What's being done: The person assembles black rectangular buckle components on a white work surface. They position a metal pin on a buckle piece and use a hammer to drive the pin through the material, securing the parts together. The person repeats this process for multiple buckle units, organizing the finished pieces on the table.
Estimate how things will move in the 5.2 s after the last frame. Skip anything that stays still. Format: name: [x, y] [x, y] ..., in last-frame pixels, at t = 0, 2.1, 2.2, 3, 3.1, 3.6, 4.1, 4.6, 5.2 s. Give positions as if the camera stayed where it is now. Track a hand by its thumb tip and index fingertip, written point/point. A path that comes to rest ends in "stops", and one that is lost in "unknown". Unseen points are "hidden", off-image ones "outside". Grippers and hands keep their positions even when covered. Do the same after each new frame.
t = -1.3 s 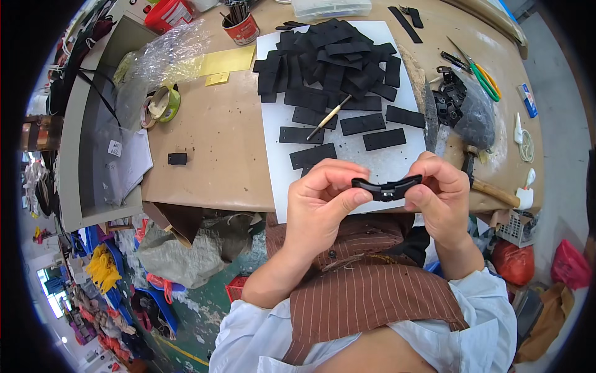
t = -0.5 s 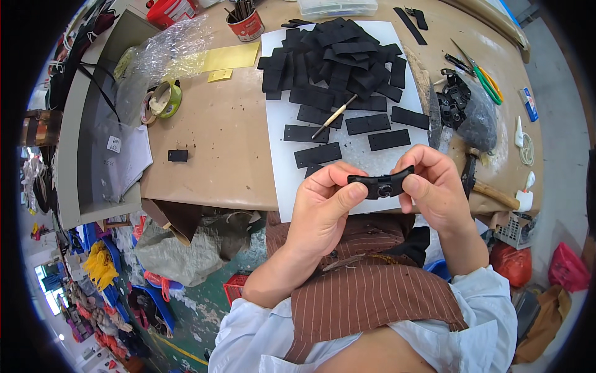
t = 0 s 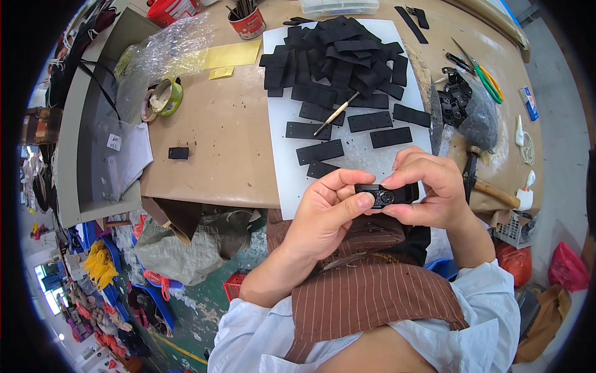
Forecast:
black strap with buckle: [385, 196] [174, 153] [174, 153] [174, 153] [174, 153] [174, 153] [174, 153] [177, 147] [181, 141]
slim metal hole punch: [336, 114] [336, 114] [336, 114] [336, 114] [336, 114] [336, 114] [328, 143] [327, 136] [325, 126]
bunch of three black strips: [319, 151] [319, 151] [319, 151] [328, 150] [334, 151] [335, 142] [329, 155] [190, 141] [199, 141]
pair of black strips: [391, 118] [386, 131] [381, 130] [383, 129] [379, 127] [370, 129] [360, 147] [314, 116] [238, 128]
black rectangular strip: [391, 137] [391, 137] [391, 137] [386, 158] [382, 156] [380, 165] stops
right hand: [387, 212]/[386, 183] [427, 138]/[422, 129] [429, 138]/[424, 128] [409, 139]/[408, 128] [403, 135]/[403, 125] [380, 136]/[384, 121] [362, 149]/[359, 139] [314, 126]/[319, 113] [379, 139]/[372, 127]

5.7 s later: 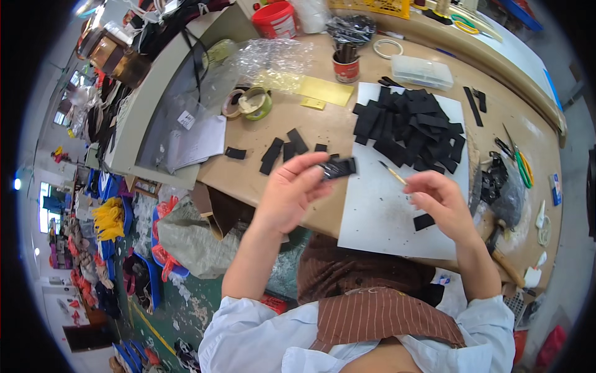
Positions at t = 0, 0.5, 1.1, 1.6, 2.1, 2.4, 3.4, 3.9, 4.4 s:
black strap with buckle: [336, 169] [399, 198] [276, 149] stops
black rectangular strip: hidden hidden [446, 174] [444, 199] [449, 190] stops
black rectangular strip: hidden hidden [389, 151] [394, 156] [380, 222] stops
black rectangular strip: hidden hidden hidden hidden [403, 158] [399, 167] [386, 194] stops
black rectangular strip: hidden hidden hidden hidden [442, 163] [447, 166] [433, 204] stops
black rectangular strip: hidden hidden hidden hidden hidden hidden [361, 116] [387, 177] [387, 177]
black rectangular strip: hidden hidden hidden hidden hidden hidden [456, 141] [441, 176] [440, 179]
left hand: [314, 169]/[322, 155] [385, 198]/[391, 185] [329, 159]/[331, 146] [373, 170]/[385, 160] [383, 169]/[395, 160] [387, 173]/[395, 168] [362, 121]/[364, 113] [377, 174]/[378, 165] [386, 151]/[398, 147]
right hand: [416, 195]/[409, 186] [412, 208]/[409, 200] [445, 189]/[445, 179] [449, 210]/[451, 198] [451, 182]/[451, 171] [451, 181]/[453, 167] [456, 153]/[457, 143] [439, 172]/[443, 159] [451, 140]/[449, 137]

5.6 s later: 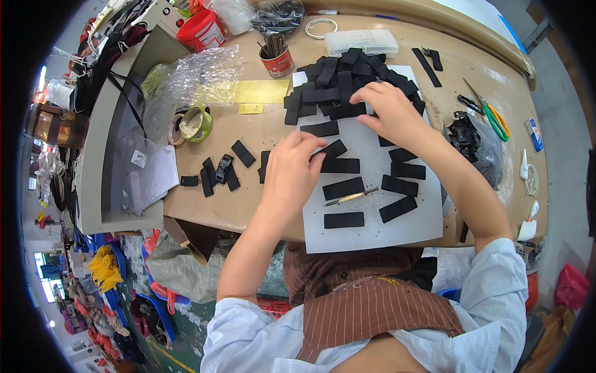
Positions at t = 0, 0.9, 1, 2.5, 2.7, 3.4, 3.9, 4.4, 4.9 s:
slim metal hole punch: [351, 197] [351, 197] [351, 197] [351, 197] [351, 197] [368, 190] [372, 219] [273, 136] [321, 106]
wooden-handled hammer: [465, 231] [465, 231] [465, 231] [465, 231] [465, 231] [465, 231] [465, 231] [486, 212] [514, 210]
black rectangular strip: [408, 171] [408, 171] [408, 171] [408, 171] [398, 177] [402, 174] stops
black rectangular strip: [348, 111] [354, 131] [355, 134] [365, 136] stops
black rectangular strip: hidden hidden hidden [382, 212] [352, 246] [345, 236] stops
left hand: [317, 157]/[321, 144] [314, 132]/[322, 126] [316, 134]/[324, 127] [356, 223]/[365, 212] [335, 258]/[343, 249] [349, 234]/[352, 222] [362, 232]/[367, 214] [287, 139]/[293, 133] [334, 115]/[336, 114]
right hand: [362, 115]/[358, 103] [373, 135]/[366, 125] [377, 138]/[368, 128] [421, 201]/[426, 189] [415, 186]/[414, 178] [395, 190]/[397, 184] [385, 216]/[385, 203] [483, 228]/[488, 207] [516, 217]/[507, 220]

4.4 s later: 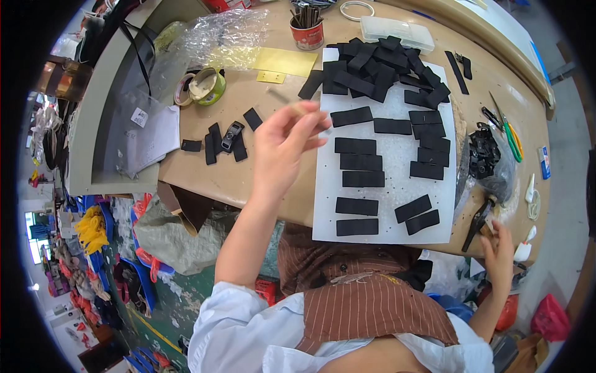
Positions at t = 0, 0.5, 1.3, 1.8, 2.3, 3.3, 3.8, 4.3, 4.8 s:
slim metal hole punch: [296, 108] [350, 88] [362, 93] [358, 94] [375, 101] [323, 98] [340, 100] [325, 99] [323, 100]
wooden-handled hammer: [491, 226] [517, 231] [496, 59] [468, 84] [527, 82] [474, 109] [508, 83] [448, 71] [426, 45]
left hand: [313, 114]/[319, 109] [363, 98]/[364, 98] [366, 105]/[362, 101] [368, 106]/[362, 105] [378, 112]/[371, 108] [333, 106]/[335, 105] [342, 110]/[337, 108] [334, 110]/[331, 114] [332, 107]/[324, 107]
right hand: [485, 241]/[493, 221] [517, 238]/[507, 238] [506, 75]/[488, 88] [477, 96]/[469, 118] [549, 64]/[515, 59] [482, 117]/[472, 132] [524, 51]/[498, 61] [462, 85]/[455, 107] [449, 68]/[440, 86]

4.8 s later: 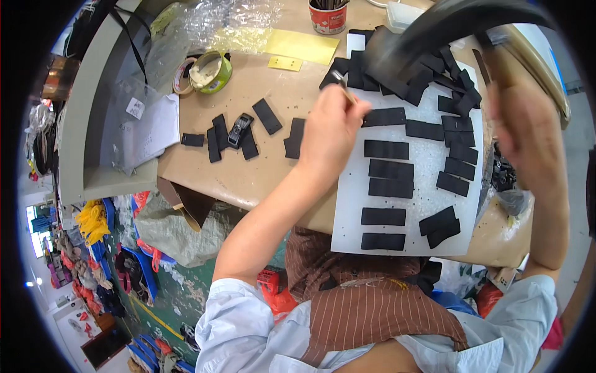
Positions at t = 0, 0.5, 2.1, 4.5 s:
slim metal hole punch: [347, 92] [356, 123] [374, 129] [414, 124]
wooden-handled hammer: [498, 61] [515, 148] [572, 175] [540, 85]
left hand: [361, 103]/[351, 101] [368, 138]/[370, 133] [381, 142]/[368, 143] [411, 140]/[400, 135]
right hand: [513, 90]/[493, 102] [520, 160]/[502, 170] unknown

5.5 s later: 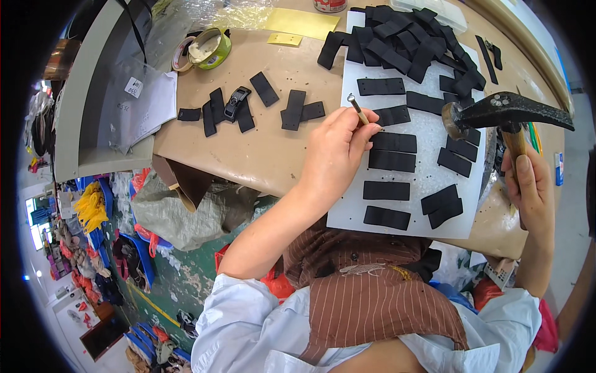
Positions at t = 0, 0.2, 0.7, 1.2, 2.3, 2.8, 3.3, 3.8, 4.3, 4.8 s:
slim metal hole punch: [359, 112] [362, 111] [364, 110] [376, 121] [400, 112] [400, 111] [425, 127] [366, 133] [364, 138] [384, 153]
wooden-handled hammer: [514, 142] [556, 116] [541, 107] [577, 171] [584, 146] [563, 138] hidden [532, 168] [525, 168] [486, 158]
left hand: [372, 126]/[373, 121] [373, 125]/[373, 123] [374, 127]/[368, 127] [384, 136]/[372, 135] [410, 129]/[404, 126] [411, 130]/[402, 127] [423, 141]/[416, 135] [380, 149]/[383, 137] [375, 150]/[376, 143] [379, 159]/[370, 153]
right hand: [521, 153]/[503, 158] [564, 131]/[542, 138] [544, 129]/[519, 140] [506, 148]/[499, 122] unknown

